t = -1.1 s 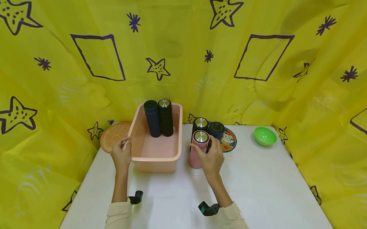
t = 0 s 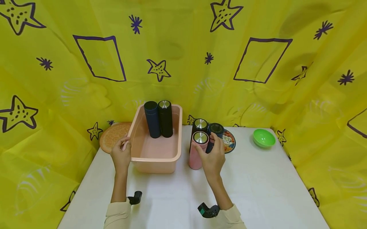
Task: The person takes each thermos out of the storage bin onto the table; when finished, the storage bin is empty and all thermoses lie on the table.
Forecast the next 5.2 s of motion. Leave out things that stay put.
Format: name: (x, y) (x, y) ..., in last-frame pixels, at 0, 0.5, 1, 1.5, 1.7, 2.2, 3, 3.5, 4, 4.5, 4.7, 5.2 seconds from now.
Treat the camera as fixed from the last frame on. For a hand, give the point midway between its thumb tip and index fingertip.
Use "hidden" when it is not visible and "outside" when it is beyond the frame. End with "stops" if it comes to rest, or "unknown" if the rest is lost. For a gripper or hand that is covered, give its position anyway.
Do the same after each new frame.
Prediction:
right hand: (205, 139) (205, 134) (197, 122) (181, 114) (176, 112) (170, 113) (169, 111) stops

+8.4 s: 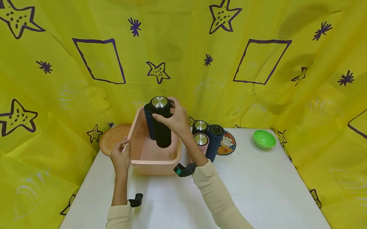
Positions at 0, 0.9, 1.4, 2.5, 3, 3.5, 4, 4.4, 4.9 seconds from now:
black thermos with silver lid: (162, 123) (181, 133) (201, 145) (221, 156) (216, 155) (215, 155) stops
right hand: (163, 107) (185, 118) (205, 135) (225, 148) (222, 147) (221, 146) (221, 147) (222, 147) (225, 145)

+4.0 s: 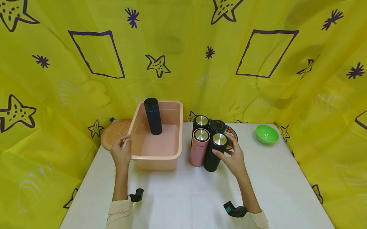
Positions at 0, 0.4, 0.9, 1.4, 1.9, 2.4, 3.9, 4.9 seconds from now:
right hand: (223, 143) (223, 144) (227, 142) (231, 134) (220, 121) (191, 114) (158, 108) (156, 103)

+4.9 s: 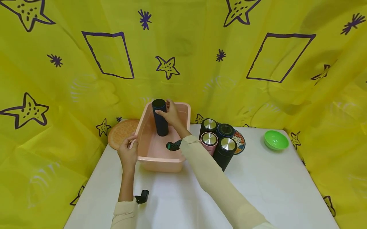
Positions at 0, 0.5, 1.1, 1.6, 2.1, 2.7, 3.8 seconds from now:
navy blue thermos: (161, 118) (161, 117) (161, 118) (162, 119) (160, 118) (161, 119) (159, 131)
right hand: (164, 105) (162, 107) (161, 108) (162, 109) (162, 107) (161, 106) (158, 115)

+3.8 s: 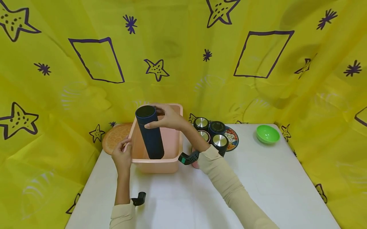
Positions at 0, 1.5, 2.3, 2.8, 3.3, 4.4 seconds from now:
navy blue thermos: (151, 132) (177, 164) (199, 167) (201, 165) stops
right hand: (149, 116) (180, 155) (202, 158) (205, 157) stops

